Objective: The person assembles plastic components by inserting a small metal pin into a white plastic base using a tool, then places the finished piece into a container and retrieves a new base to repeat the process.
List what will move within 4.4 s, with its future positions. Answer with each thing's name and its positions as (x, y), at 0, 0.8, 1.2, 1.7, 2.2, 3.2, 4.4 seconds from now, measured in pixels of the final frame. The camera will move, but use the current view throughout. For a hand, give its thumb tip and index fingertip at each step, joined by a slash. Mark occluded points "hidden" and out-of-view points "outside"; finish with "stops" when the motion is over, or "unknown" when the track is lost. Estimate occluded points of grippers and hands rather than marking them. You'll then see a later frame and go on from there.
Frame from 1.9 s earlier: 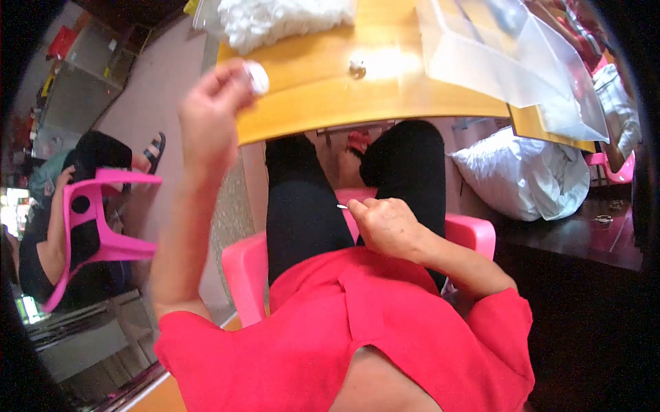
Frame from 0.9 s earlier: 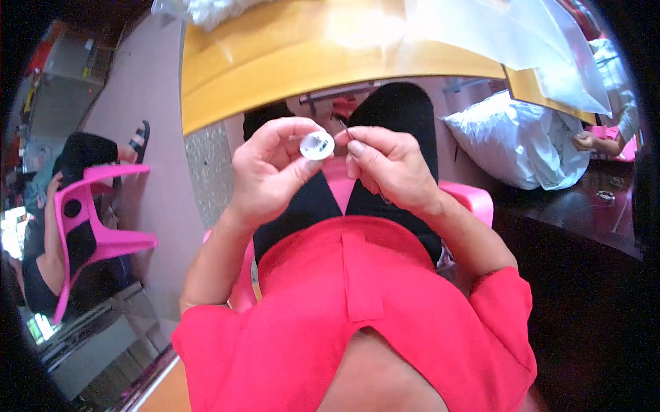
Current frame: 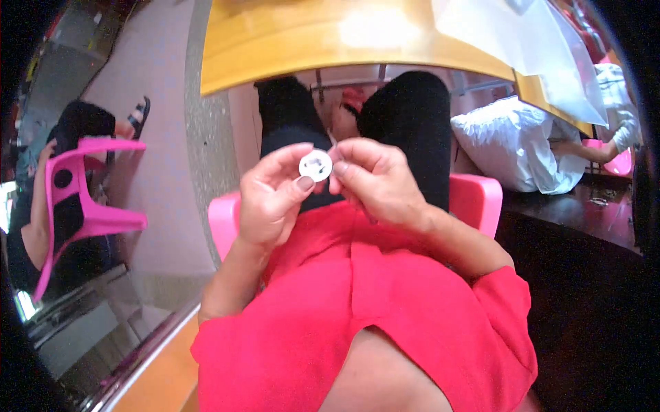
small metal screwdriver tool: (336, 147) (357, 125) (359, 140) (363, 122) (376, 102) (584, 98) hidden
round white plastic base: (316, 166) outside outside hidden hidden hidden hidden
large clear plastic bin: (490, 26) (490, 26) (490, 26) (490, 26) (533, 10) outside (528, 9)
left hand: (308, 178)/(307, 148) outside outside outside (505, 35)/(513, 18) (520, 35)/(535, 17) unknown
right hand: (335, 165)/(326, 163) (373, 149)/(372, 144) (380, 159)/(381, 154) (381, 144)/(381, 138) (392, 134)/(392, 122) (578, 96)/(583, 106) (476, 14)/outside

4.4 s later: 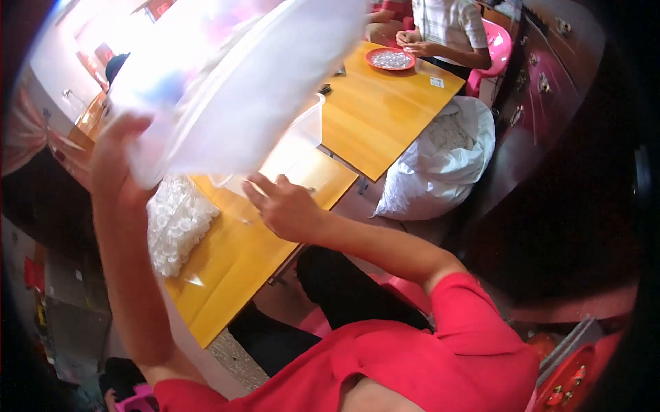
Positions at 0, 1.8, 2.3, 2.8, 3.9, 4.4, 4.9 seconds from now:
small metal screwdriver tool: hidden hidden hidden hidden (133, 186) (145, 189) (188, 174)
large clear plastic bin: (289, 149) hidden hidden hidden (387, 86) stops
large clear plastic bin with white parts: (237, 88) (298, 168) (265, 179) (249, 180) (216, 207) (221, 207) (232, 200)
heap of white plastic bases: hidden (317, 196) (278, 197) (251, 204) (235, 198) (235, 212) (236, 219)
left hand: (141, 128)/(153, 108) (278, 234)/(279, 224) (263, 264)/(261, 246) (218, 241)/(195, 242) (227, 239)/(206, 234) (224, 234)/(206, 231) (232, 236)/(210, 229)

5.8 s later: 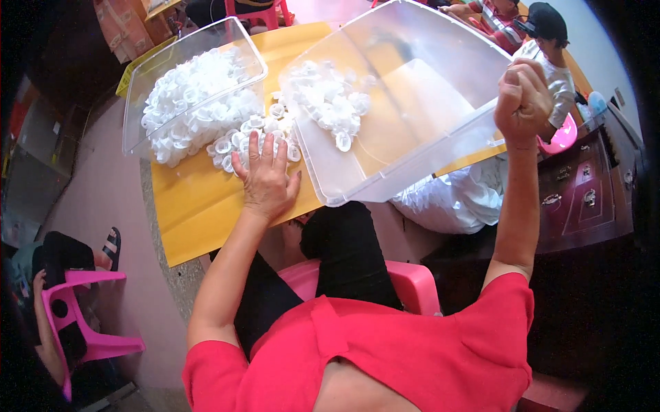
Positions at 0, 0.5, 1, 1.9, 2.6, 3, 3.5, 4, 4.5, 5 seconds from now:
small metal screwdriver tool: hidden hidden hidden (304, 265) (318, 238) (287, 237) (264, 251) (274, 263) (277, 270) (271, 314)
round white plastic base: hidden hidden hidden (270, 186) (273, 220) (278, 255) (268, 271) (257, 261) (262, 266) (257, 316)
large clear plastic bin with white parts: (397, 103) (381, 90) (394, 135) stops
heap of white plastic bases: (284, 124) (263, 141) stops
left hand: (295, 175)/(283, 146) (300, 176)/(288, 149) (292, 175)/(282, 150) (273, 196)/(256, 182) (261, 223)/(264, 212) (263, 256)/(272, 247) (261, 272)/(267, 258) (256, 271)/(254, 248) (254, 273)/(256, 252) (252, 323)/(252, 300)
right hand: (510, 70)/(507, 83) (477, 100)/(472, 106) (454, 148)/(455, 131) (325, 274)/(317, 269) (321, 255)/(316, 251) (287, 250)/(287, 249) (275, 265)/(277, 262) (297, 269)/(274, 260) (301, 273)/(277, 262) (300, 312)/(269, 308)

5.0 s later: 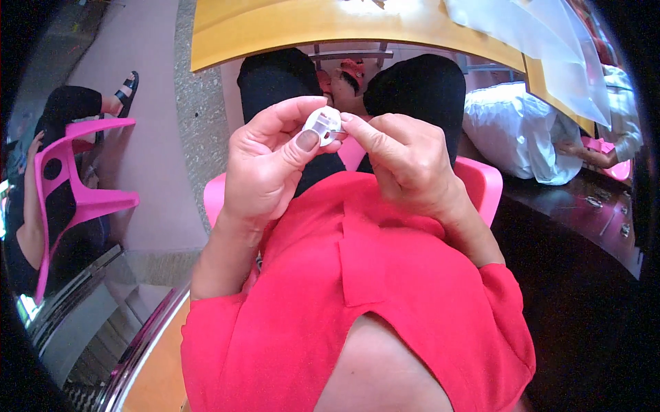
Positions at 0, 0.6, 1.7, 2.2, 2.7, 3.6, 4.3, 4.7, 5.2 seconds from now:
small metal screwdriver tool: (339, 132) (326, 200) (305, 192) (309, 199) (307, 198) (310, 183) (303, 182) (303, 186) (311, 193)
round white plastic base: (324, 125) (308, 217) (282, 200) (294, 201) (289, 196) (285, 189) (290, 190) (292, 193) (299, 199)
left hand: (314, 132)/(321, 99) (300, 229)/(303, 190) (278, 209)/(279, 180) (281, 201)/(296, 179) (276, 199)/(289, 174) (272, 193)/(284, 170) (276, 193)/(286, 171) (278, 196)/(287, 174) (286, 200)/(297, 182)
right hand: (378, 144)/(347, 117) (359, 212)/(327, 204) (321, 207)/(294, 198) (342, 216)/(322, 200) (338, 214)/(312, 197) (347, 201)/(319, 177) (340, 200)/(315, 176) (334, 204)/(313, 178) (336, 213)/(326, 186)

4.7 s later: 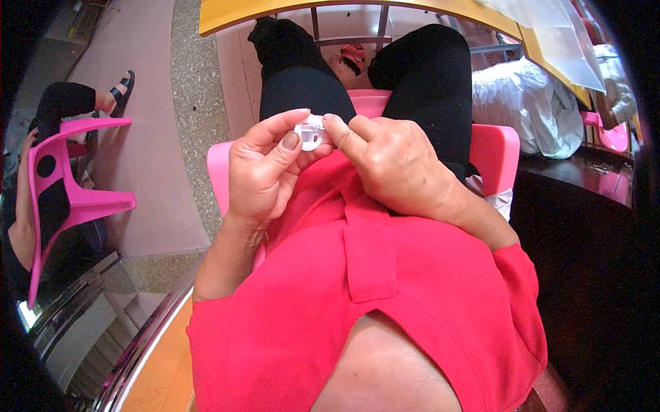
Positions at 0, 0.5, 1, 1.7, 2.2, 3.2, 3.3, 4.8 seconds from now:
small metal screwdriver tool: (322, 129) (330, 139) (338, 133) (333, 125) (329, 127) (337, 141) (337, 141) (333, 128)
round white plastic base: (310, 133) (318, 142) (322, 135) (313, 121) (314, 123) (326, 136) (327, 136) (315, 128)
left hand: (293, 136)/(305, 112) (303, 142)/(315, 123) (304, 137)/(317, 115) (305, 128)/(308, 100) (307, 130)/(308, 104) (323, 140)/(324, 122) (324, 141)/(325, 122) (296, 126)/(314, 108)
right hand: (357, 150)/(334, 117) (359, 160)/(346, 131) (362, 151)/(351, 121) (359, 144)/(341, 127) (352, 146)/(344, 144) (354, 157)/(357, 143) (355, 157)/(357, 143) (365, 147)/(352, 116)

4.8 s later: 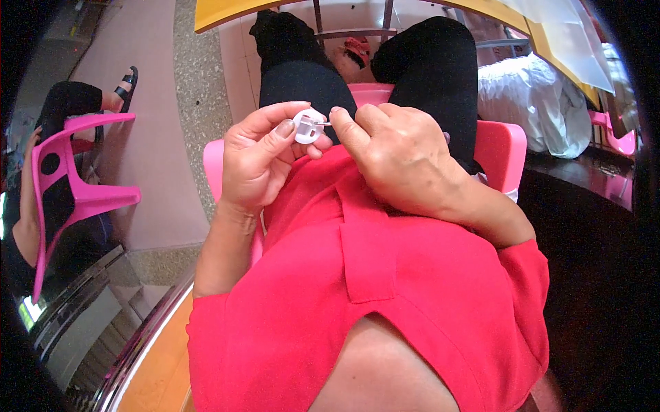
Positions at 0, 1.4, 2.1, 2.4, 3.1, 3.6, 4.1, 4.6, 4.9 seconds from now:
small metal screwdriver tool: (326, 125) (363, 115) (372, 103) (401, 12) (308, 105) (306, 134) (304, 132) (306, 115) (306, 120)
round white plastic base: hidden hidden outside (368, 12) (270, 116) (281, 131) (281, 132) (283, 120) (291, 122)
right hand: (359, 145)/(346, 112) (393, 138)/(386, 127) (400, 122)/(392, 113) (400, 26)/(383, 23) (326, 124)/(301, 98) (348, 145)/(307, 118) (337, 157)/(305, 124) (340, 141)/(312, 115) (343, 143)/(319, 109)

